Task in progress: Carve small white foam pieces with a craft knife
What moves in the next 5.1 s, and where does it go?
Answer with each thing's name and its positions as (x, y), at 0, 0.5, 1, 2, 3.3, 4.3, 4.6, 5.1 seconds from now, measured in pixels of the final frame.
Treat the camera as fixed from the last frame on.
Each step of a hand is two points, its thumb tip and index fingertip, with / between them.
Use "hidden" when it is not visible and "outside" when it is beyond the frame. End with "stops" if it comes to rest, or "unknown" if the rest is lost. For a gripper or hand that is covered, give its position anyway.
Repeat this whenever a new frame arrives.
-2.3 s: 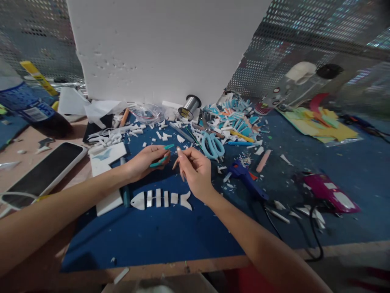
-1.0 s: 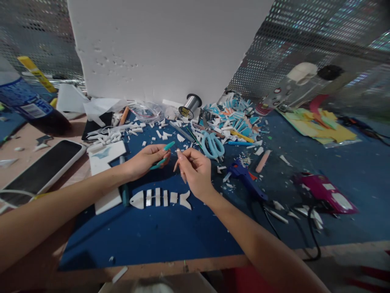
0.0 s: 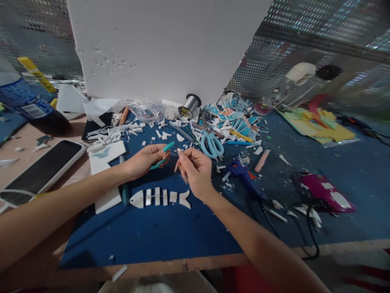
teal plier-like cutting tool: (164, 152) (164, 152) (164, 152) (164, 152) (163, 150) (169, 145) stops
left hand: (172, 150)/(163, 160) (171, 150)/(163, 160) (171, 151)/(163, 160) (171, 151)/(164, 160) (169, 147)/(161, 160) (168, 145)/(156, 155) (162, 143)/(159, 150) (163, 144)/(158, 151)
right hand: (179, 152)/(180, 168) (178, 152)/(180, 167) (178, 152)/(180, 168) (178, 153)/(181, 169) (176, 153)/(179, 169) (170, 152)/(174, 165) (173, 150)/(171, 163) (173, 151)/(175, 165)

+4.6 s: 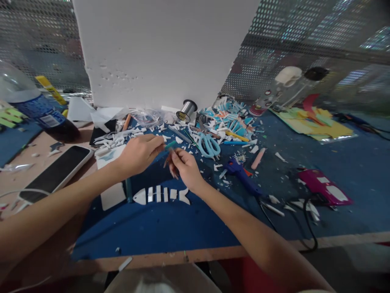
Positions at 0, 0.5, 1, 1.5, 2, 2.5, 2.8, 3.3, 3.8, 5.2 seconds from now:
teal plier-like cutting tool: (169, 146) (168, 147) (168, 146) (164, 151) stops
left hand: (162, 144)/(159, 150) (162, 144)/(159, 151) (163, 145)/(159, 151) (159, 151)/(154, 150) (154, 151)/(155, 152) (167, 145)/(160, 153) (168, 147)/(162, 156) stops
right hand: (171, 149)/(170, 162) (171, 150)/(173, 163) (171, 149)/(170, 164) (182, 141)/(182, 156) (183, 141)/(183, 157) (181, 146)/(181, 162) (176, 150)/(177, 166) stops

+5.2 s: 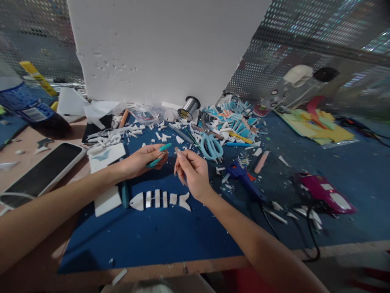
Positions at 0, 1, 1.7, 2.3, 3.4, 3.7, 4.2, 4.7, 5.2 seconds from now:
left hand: (167, 151)/(159, 160) (165, 145)/(157, 159) (164, 141)/(157, 154) (166, 144)/(159, 157) stops

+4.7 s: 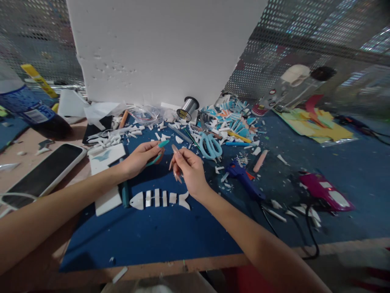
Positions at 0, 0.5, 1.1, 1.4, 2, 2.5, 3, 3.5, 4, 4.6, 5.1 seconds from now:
right hand: (175, 150)/(175, 166) (173, 150)/(174, 165) (168, 154)/(172, 165) (170, 152)/(174, 165) (178, 146)/(178, 162) (174, 150)/(173, 164) stops

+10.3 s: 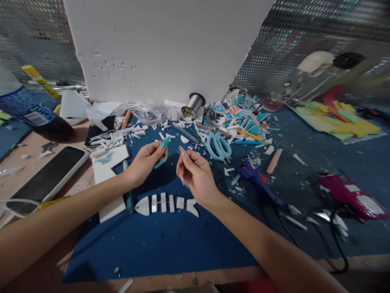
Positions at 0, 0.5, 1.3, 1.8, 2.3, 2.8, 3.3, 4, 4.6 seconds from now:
teal plier-like cutting tool: (164, 147) (164, 147) (164, 147) (165, 147) (165, 147) (165, 147) (167, 145) (169, 144) (158, 130)
left hand: (170, 144)/(164, 157) (169, 142)/(162, 159) (170, 144)/(163, 158) (171, 144)/(164, 157) (170, 145)/(163, 158) (168, 145)/(163, 157) (165, 146)/(157, 156) (163, 143)/(158, 154) (151, 134)/(149, 145)
right hand: (183, 152)/(182, 167) (181, 154)/(181, 169) (181, 155)/(180, 171) (180, 154)/(180, 170) (179, 156)/(180, 171) (175, 155)/(177, 171) (174, 155)/(176, 169) (179, 153)/(173, 169) (177, 155)/(179, 167)

